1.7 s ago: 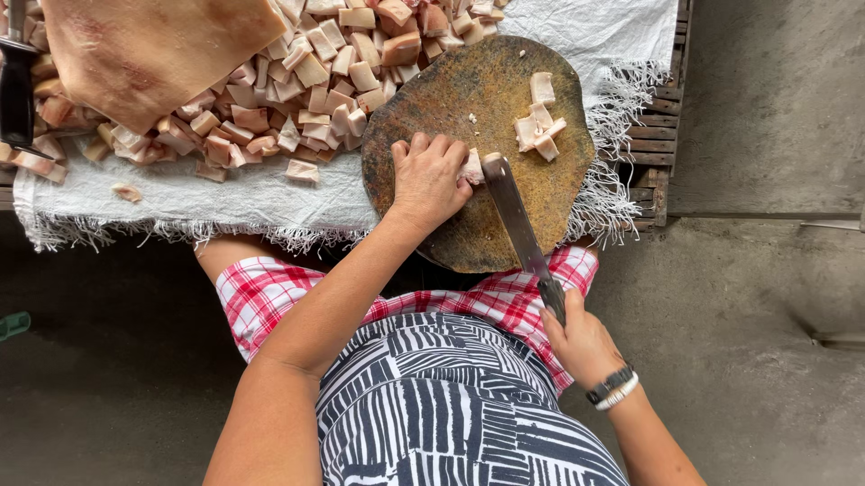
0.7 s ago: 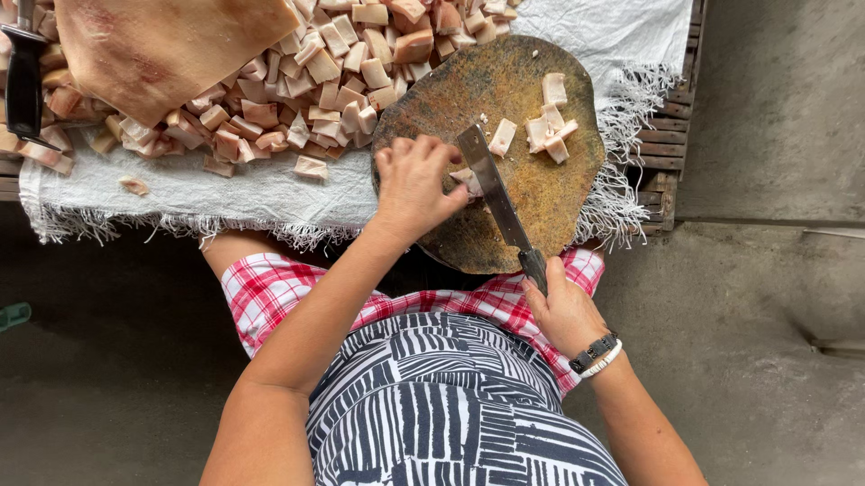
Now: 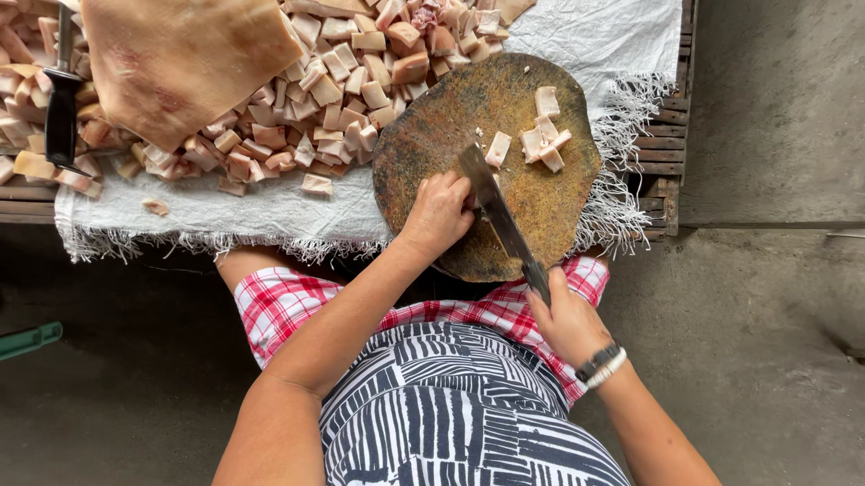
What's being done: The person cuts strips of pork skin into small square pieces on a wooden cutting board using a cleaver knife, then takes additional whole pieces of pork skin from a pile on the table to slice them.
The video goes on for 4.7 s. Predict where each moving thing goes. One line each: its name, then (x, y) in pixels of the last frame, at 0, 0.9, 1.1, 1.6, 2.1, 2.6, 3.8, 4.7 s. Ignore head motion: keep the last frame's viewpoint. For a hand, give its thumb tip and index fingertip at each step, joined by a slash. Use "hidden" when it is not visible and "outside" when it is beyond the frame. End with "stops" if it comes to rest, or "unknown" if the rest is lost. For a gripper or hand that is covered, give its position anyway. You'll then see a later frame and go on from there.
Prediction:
cleaver with black handle: (503, 220) (645, 155) (649, 150) (591, 146) (568, 178) (514, 196) (494, 207) (510, 213)
handful of pork skin squares: (543, 139) (555, 109) (548, 92) hidden hidden hidden hidden hidden
small pork skin piece: hidden hidden hidden hidden (480, 119) (457, 137) (453, 162) (454, 155)
left hand: (465, 212)/(464, 202) (548, 185)/(573, 146) (566, 138)/(575, 124) (421, 63)/(411, 51) (483, 129)/(482, 125) (460, 144)/(453, 136) (445, 175)/(444, 162) (440, 172)/(439, 145)
right hand: (532, 294)/(549, 285) (575, 233)/(587, 235) (581, 226)/(591, 231) (556, 236)/(564, 237) (546, 272)/(552, 271) (521, 289)/(530, 281) (513, 290)/(527, 289) (533, 298)/(543, 289)

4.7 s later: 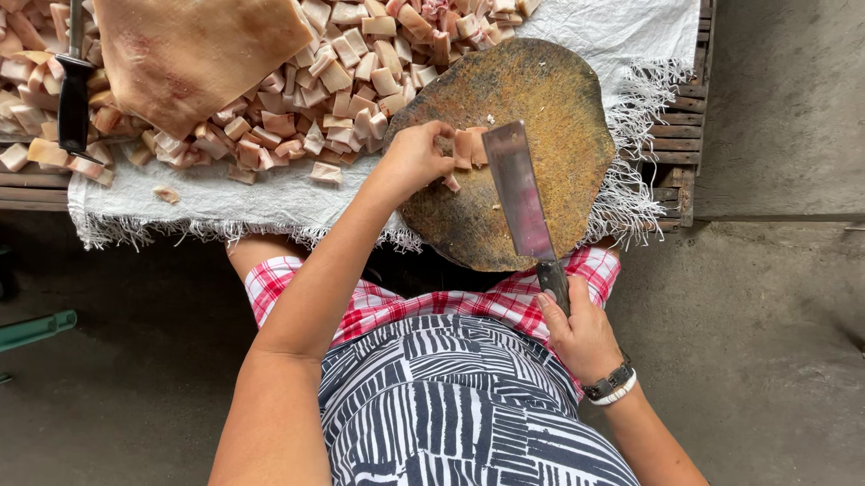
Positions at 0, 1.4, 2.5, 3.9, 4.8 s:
cleaver with black handle: (523, 209) (580, 146) (599, 137) (523, 112) (492, 161)
small pork skin piece: (466, 149) (464, 52) hidden hidden hidden
large pork skin slab: (196, 47) (196, 47) outside (532, 141) (542, 144)
left hand: (452, 167)/(451, 139) (465, 64)/(492, 57) outside (437, 157)/(433, 162) (443, 138)/(445, 125)
right hand: (545, 297)/(556, 288) (572, 226)/(592, 221) (579, 218)/(595, 221) (545, 225)/(559, 221) (517, 243)/(539, 234)

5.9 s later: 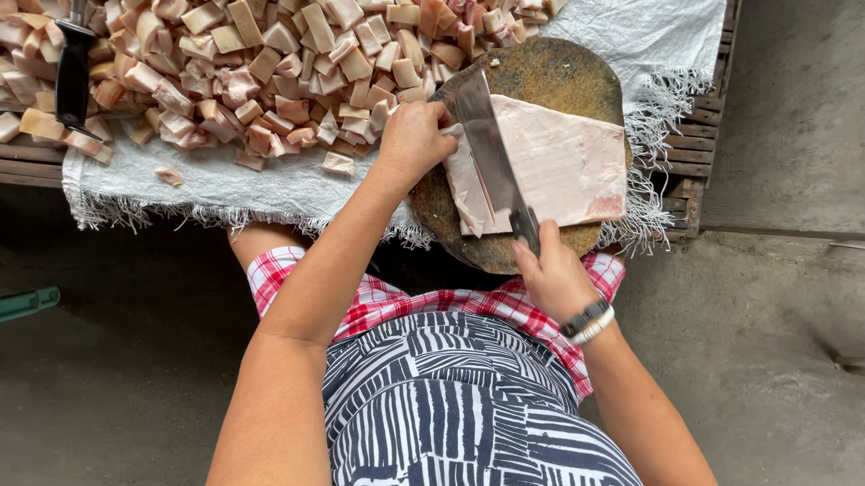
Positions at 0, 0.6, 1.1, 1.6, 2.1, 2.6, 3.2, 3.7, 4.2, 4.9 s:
cleaver with black handle: (493, 159) (463, 102) (510, 228) (490, 162) (486, 159) (464, 109) (529, 260) (501, 199) (504, 198) (472, 88)
large pork skin slab: (543, 165) (539, 159) (538, 159) (547, 155) (544, 154) (543, 146) (545, 151) (546, 148) (552, 151) (556, 140)
left hand: (448, 140)/(446, 126) (451, 149)/(448, 137) (445, 138)/(434, 118) (451, 144)/(445, 131) (449, 137)/(438, 125) (454, 143)/(447, 135) (452, 130)/(444, 111) (454, 122)/(434, 115) (456, 121)/(438, 123) (462, 127)/(451, 124)
right hand: (518, 245)/(538, 244) (482, 183)/(506, 171) (529, 308)/(551, 302) (507, 244)/(529, 236) (507, 244)/(529, 234) (490, 199)/(513, 189) (551, 336)/(572, 332) (519, 282)/(537, 278) (520, 281)/(538, 278) (493, 183)/(515, 172)

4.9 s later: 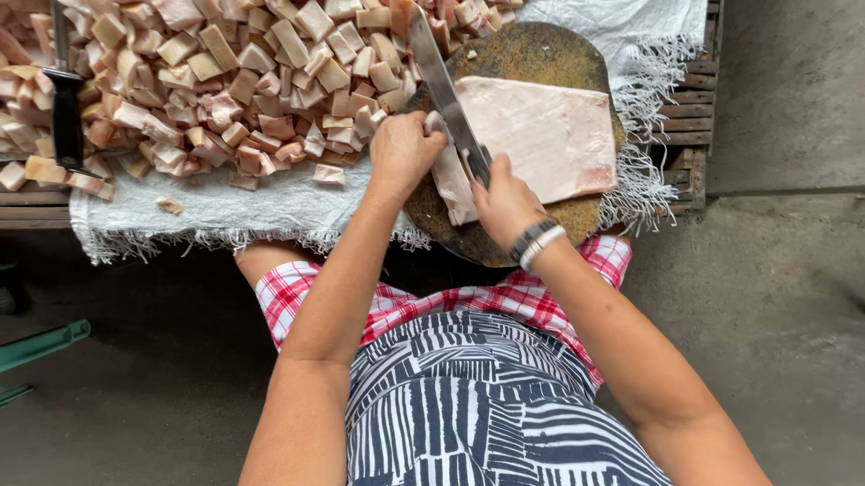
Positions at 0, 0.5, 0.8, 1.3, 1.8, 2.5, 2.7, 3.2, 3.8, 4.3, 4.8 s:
cleaver with black handle: (446, 94) (431, 62) (459, 85) (519, 225) (537, 269) (484, 171) (487, 142) (484, 166) (472, 138) (704, 154) (847, 151)
large pork skin slab: (534, 140) (541, 141) (542, 145) (541, 140) (541, 140) (541, 140) (541, 140) (541, 140) (541, 140) (538, 142) (582, 127)
long pork skin strip: hidden hidden hidden (439, 139) (441, 152) (449, 169) (448, 168) (448, 166) (424, 162) (425, 137) (425, 137)
left hand: (441, 135)/(430, 133) (437, 142)/(424, 140) (432, 149)/(424, 133) (462, 189)/(465, 175) (476, 224)/(474, 190) (427, 149)/(419, 135) (431, 150)/(418, 139) (439, 140)/(415, 108) (408, 116)/(396, 111) (577, 143)/(577, 76) (657, 56)/(661, 47)
right hand: (478, 188)/(500, 174) (460, 139)/(483, 124) (489, 166)/(510, 157) (550, 303)/(569, 298) (574, 346)/(595, 335) (508, 250)/(528, 241) (513, 235)/(533, 230) (513, 247)/(537, 239) (499, 227)/(516, 217) (639, 264)/(650, 265) (729, 266)/(744, 273)

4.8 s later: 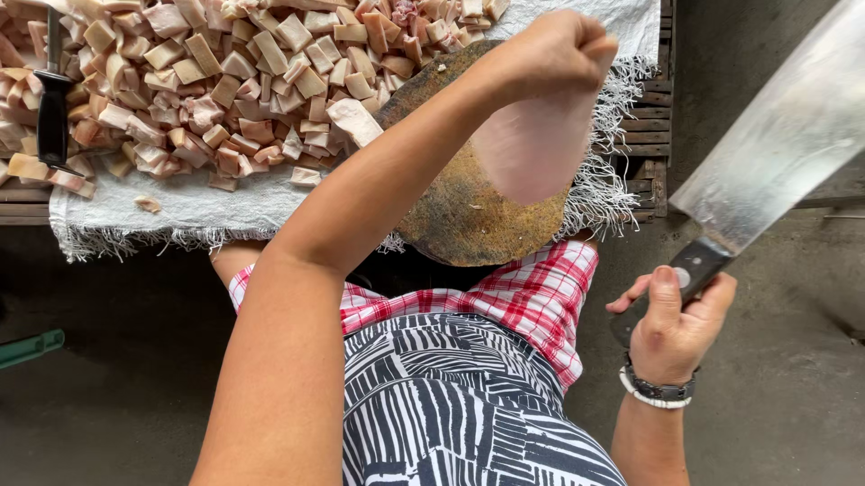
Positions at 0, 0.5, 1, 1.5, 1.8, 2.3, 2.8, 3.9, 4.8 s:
cleaver with black handle: (764, 159) (650, 174) (575, 182) (695, 177) (615, 184) (636, 181) (479, 151) (492, 161) (509, 227)
large pork skin slab: (534, 138) (503, 135) (508, 132) (594, 113) (498, 144) (495, 146) (505, 140) (535, 145) (532, 142)
left hand: (597, 71)/(603, 64) (472, 237)/(472, 223) (480, 151)/(440, 108) (606, 93)/(610, 81) (457, 111)/(435, 105) (516, 201)/(524, 189) (396, 134)/(399, 112) (474, 142)/(458, 132) (458, 164)/(437, 156)
right hand: (667, 268)/(682, 276) (588, 288)/(601, 287) (554, 279)/(567, 275) (609, 290)/(624, 292) (570, 291)/(582, 290) (575, 292)/(589, 291) (489, 236)/(509, 233) (506, 242)/(526, 236) (530, 311)/(546, 299)

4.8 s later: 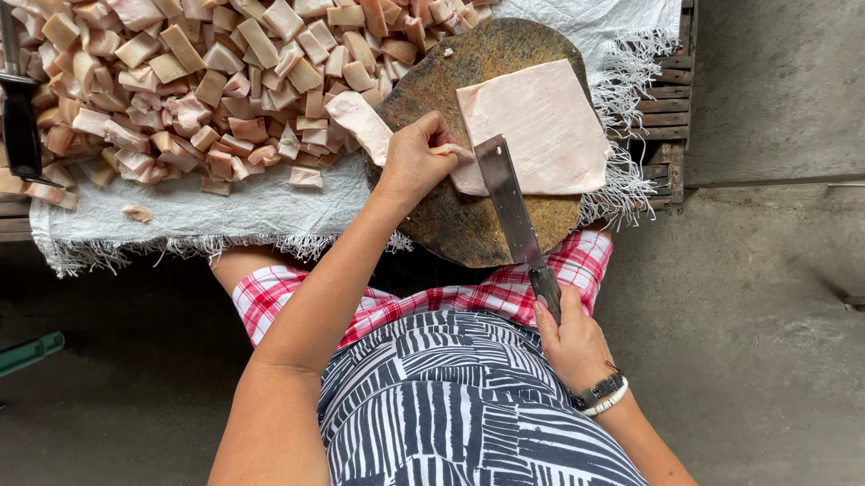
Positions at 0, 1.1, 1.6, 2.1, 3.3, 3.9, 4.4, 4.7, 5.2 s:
cleaver with black handle: (515, 219) (482, 131) (521, 236) (460, 124) (512, 126) (516, 141) (516, 188) (494, 110) (523, 191)
long pork skin strip: (462, 167) (475, 194) (464, 176) (448, 192) (384, 131) stops
left hand: (460, 155)/(438, 148) (480, 209)/(464, 201) (453, 164)/(440, 164) (446, 173)/(438, 156) (482, 112)/(470, 100) (475, 120)/(466, 112) (482, 138)/(476, 130) (489, 177)/(477, 169) (482, 151)/(465, 130)
right hand: (539, 304)/(554, 291) (509, 221)/(530, 215) (548, 316)/(569, 309) (492, 207)/(512, 199) (520, 216)/(540, 214) (533, 235)/(549, 230) (530, 275)/(548, 274) (511, 195)/(534, 188) (547, 279)/(561, 282)

